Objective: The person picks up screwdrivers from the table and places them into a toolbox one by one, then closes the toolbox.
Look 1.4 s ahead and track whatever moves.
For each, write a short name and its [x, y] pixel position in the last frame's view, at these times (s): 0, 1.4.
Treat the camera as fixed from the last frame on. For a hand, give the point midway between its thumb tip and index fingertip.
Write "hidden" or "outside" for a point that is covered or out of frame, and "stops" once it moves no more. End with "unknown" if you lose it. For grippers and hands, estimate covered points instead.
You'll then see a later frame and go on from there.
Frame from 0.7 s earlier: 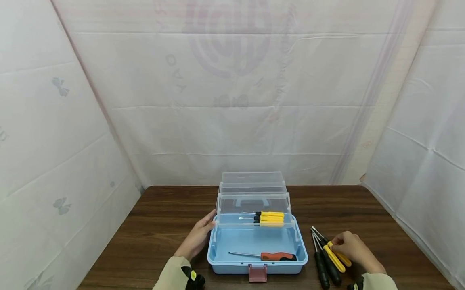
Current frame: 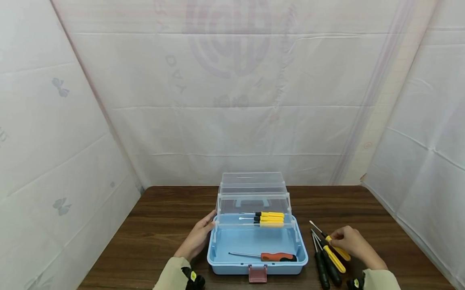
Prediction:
yellow-handled flathead screwdriver: [331, 241] [313, 217]
right hand: [325, 243] [309, 220]

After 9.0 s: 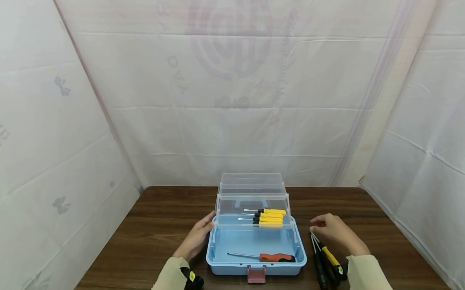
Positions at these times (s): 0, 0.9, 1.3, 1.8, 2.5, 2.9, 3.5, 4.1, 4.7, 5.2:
yellow-handled screwdriver: [328, 252] [328, 252] [327, 252] [327, 252] [328, 251] [328, 251] [327, 246] [325, 240] [319, 231] [314, 225]

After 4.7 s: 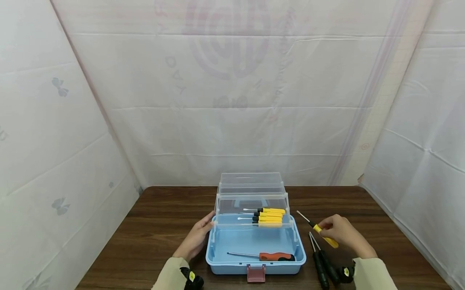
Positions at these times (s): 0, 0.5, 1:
yellow-handled screwdriver: [318, 230] [313, 224] [307, 218]
right hand: [315, 233] [310, 228] [304, 222]

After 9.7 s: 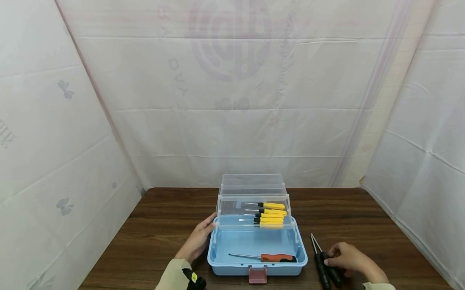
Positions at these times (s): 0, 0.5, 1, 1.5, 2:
black-handled screwdriver: [326, 259] [327, 260] [327, 258] [327, 257] [326, 249]

